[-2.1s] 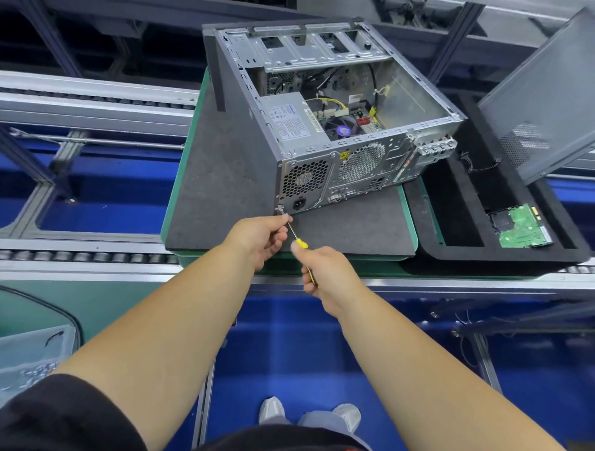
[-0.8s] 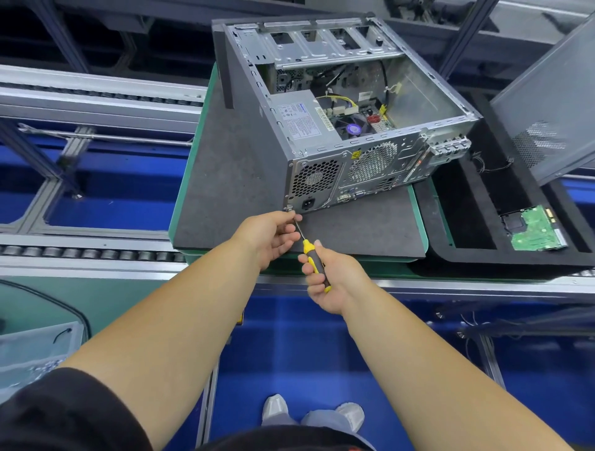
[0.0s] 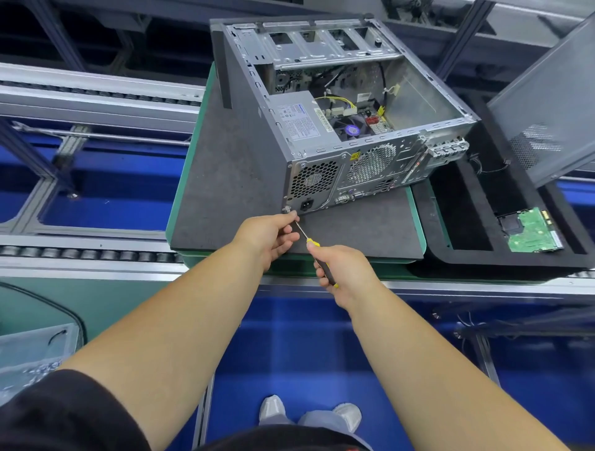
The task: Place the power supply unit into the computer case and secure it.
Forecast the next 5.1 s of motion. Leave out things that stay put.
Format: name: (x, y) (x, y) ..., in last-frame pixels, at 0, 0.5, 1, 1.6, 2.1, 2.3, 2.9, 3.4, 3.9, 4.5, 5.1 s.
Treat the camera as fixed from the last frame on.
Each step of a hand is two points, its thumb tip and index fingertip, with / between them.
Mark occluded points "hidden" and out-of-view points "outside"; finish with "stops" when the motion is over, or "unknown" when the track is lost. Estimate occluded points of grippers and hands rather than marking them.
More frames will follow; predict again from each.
yellow and black screwdriver: (314, 247) (314, 249) (314, 251) (311, 253) (308, 254) (309, 254) (345, 241) (442, 214) (500, 207) (481, 214) (469, 220)
left hand: (294, 212)/(298, 220) (293, 215)/(299, 220) (293, 214)/(299, 219) (293, 215)/(298, 220) (293, 215)/(299, 220) (293, 216)/(298, 220) (300, 220)/(310, 227) (381, 227)/(386, 232) (440, 215)/(448, 211) (441, 211)/(442, 208) (440, 211)/(442, 209)
right hand: (306, 242)/(309, 257) (304, 244)/(309, 259) (312, 237)/(298, 261) (313, 241)/(297, 263) (303, 242)/(301, 262) (305, 241)/(301, 261) (352, 243)/(358, 244) (465, 202)/(465, 203) (517, 193)/(516, 195) (477, 201)/(484, 201) (465, 211)/(469, 209)

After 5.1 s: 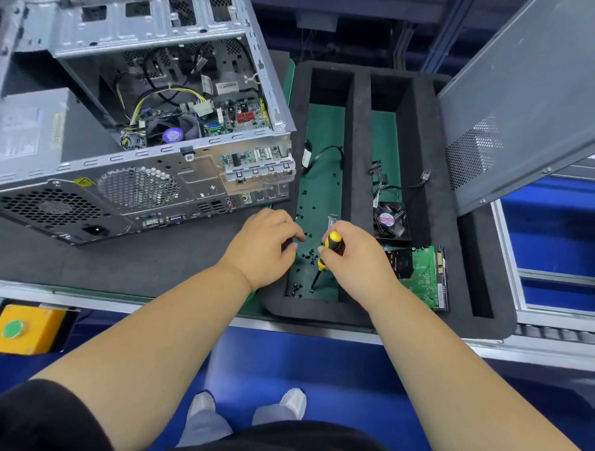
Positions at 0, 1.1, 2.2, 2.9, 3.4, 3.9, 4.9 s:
yellow and black screwdriver: (324, 259) (392, 211) (307, 183) (55, 112) (87, 115) (62, 191) (105, 379)
open grey computer case: (142, 116) (142, 116) (142, 116) (142, 113) (144, 119) (149, 166) (145, 200)
left hand: (292, 242)/(300, 239) (312, 227)/(329, 224) (223, 197)/(228, 192) outside outside/(21, 132) outside (20, 385)/(37, 367)
right hand: (322, 245)/(327, 244) (419, 181)/(421, 184) (340, 167)/(344, 161) (80, 124)/(61, 139) (85, 119)/(116, 144) (67, 202)/(91, 218) (102, 406)/(112, 402)

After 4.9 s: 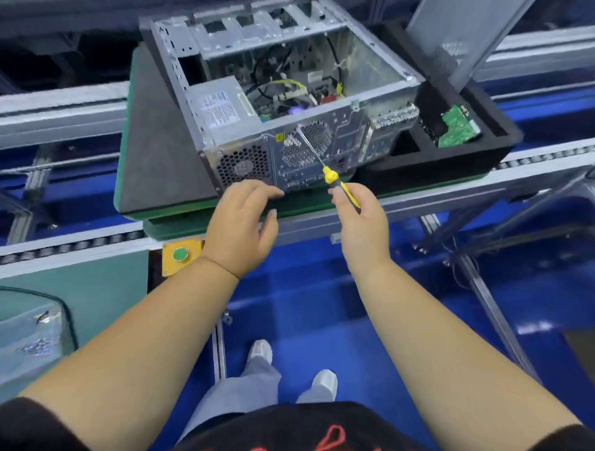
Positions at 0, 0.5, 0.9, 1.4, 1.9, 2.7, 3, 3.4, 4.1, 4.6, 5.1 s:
yellow and black screwdriver: (332, 177) (323, 214) (329, 239) (346, 191) (425, 115) (449, 108) (426, 111) (400, 122) (446, 95) (501, 91) (502, 96)
left hand: (271, 208)/(279, 193) (275, 202)/(288, 201) (274, 231)/(283, 229) (310, 213)/(326, 206) (364, 159)/(383, 153) (394, 161)/(404, 157) (392, 161)/(403, 156) (388, 165)/(403, 159) (396, 159)/(409, 156) (459, 128)/(459, 129) (445, 137)/(447, 137)
right hand: (338, 189)/(333, 201) (330, 224)/(322, 231) (337, 246)/(333, 251) (356, 197)/(350, 202) (452, 125)/(442, 117) (460, 91)/(454, 101) (430, 98)/(426, 106) (401, 114)/(401, 118) (459, 73)/(456, 87) (528, 55)/(509, 78) (528, 62)/(512, 82)

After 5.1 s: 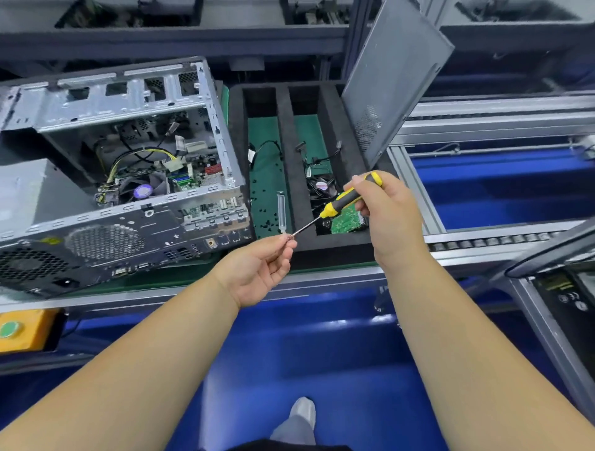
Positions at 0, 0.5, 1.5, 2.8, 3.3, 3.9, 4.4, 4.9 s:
yellow and black screwdriver: (333, 209) (147, 268) (97, 343) (109, 340) (109, 331) (108, 329) (104, 332) (104, 332)
small silver screw: (291, 237) (118, 291) (78, 304) (99, 295) (102, 284) (99, 283) (94, 285) (93, 285)
left hand: (287, 240)/(291, 239) (135, 284)/(134, 289) (102, 290)/(104, 297) (111, 288)/(118, 292) (113, 286)/(122, 283) (108, 285)/(117, 285) (106, 289)/(111, 288) (109, 292)/(113, 294)
right hand: (355, 179)/(347, 194) (164, 241)/(172, 263) (110, 355)/(106, 354) (106, 346)/(106, 355) (107, 337)/(105, 345) (105, 336)/(108, 347) (98, 330)/(99, 345) (110, 322)/(86, 345)

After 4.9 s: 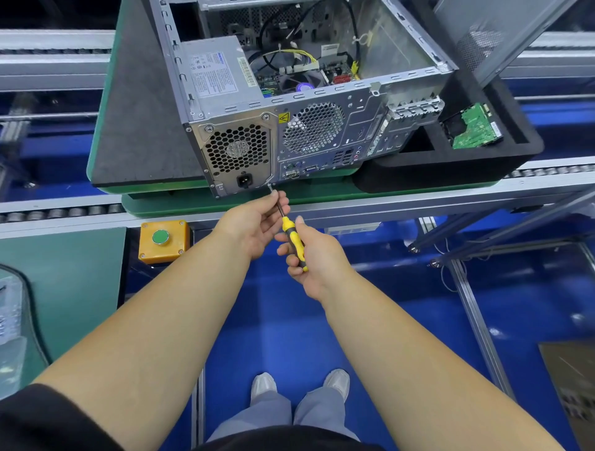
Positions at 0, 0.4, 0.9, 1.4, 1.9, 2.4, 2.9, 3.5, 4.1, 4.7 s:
right hand: (293, 219)/(276, 240) (296, 219)/(276, 239) (295, 218)/(283, 238) (282, 223)/(286, 238) (294, 221)/(275, 241) (292, 218)/(274, 240) (283, 221)/(286, 245) (288, 220)/(294, 244) (289, 218)/(294, 244) (282, 221)/(285, 247)

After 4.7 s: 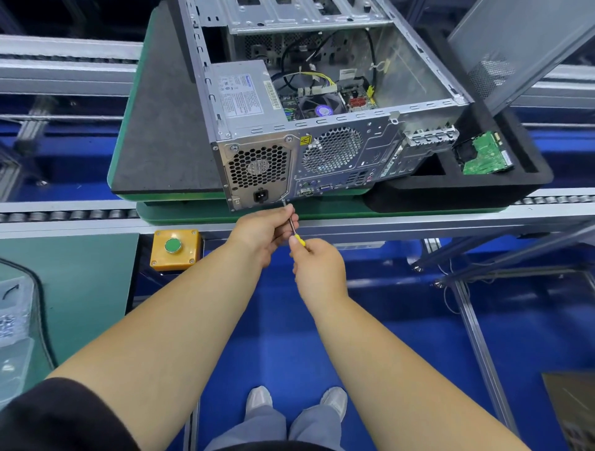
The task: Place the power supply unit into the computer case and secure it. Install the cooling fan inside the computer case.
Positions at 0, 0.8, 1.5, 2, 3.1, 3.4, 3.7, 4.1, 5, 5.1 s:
yellow and black screwdriver: (300, 241) (299, 242) (315, 241) (369, 170) (418, 62) (391, 46) (367, 33) (347, 17) (440, 82) (436, 98)
open grey computer case: (314, 99) (314, 99) (314, 99) (314, 99) (303, 90) (293, 68) (280, 51) (266, 27) (263, 16) (263, 16)
left hand: (292, 209)/(292, 212) (294, 205)/(292, 215) (281, 204)/(284, 207) (316, 163)/(329, 169) (301, 75)/(271, 61) (277, 50)/(254, 42) (253, 31)/(237, 24) (235, 11)/(222, 3) (394, 3)/outside (415, 12)/(419, 0)
right hand: (294, 237)/(295, 263) (305, 231)/(297, 254) (320, 229)/(308, 255) (356, 174)/(356, 192) (423, 73)/(432, 76) (397, 57)/(405, 60) (372, 45)/(378, 48) (353, 30)/(356, 32) (435, 83)/(447, 92) (430, 98)/(443, 107)

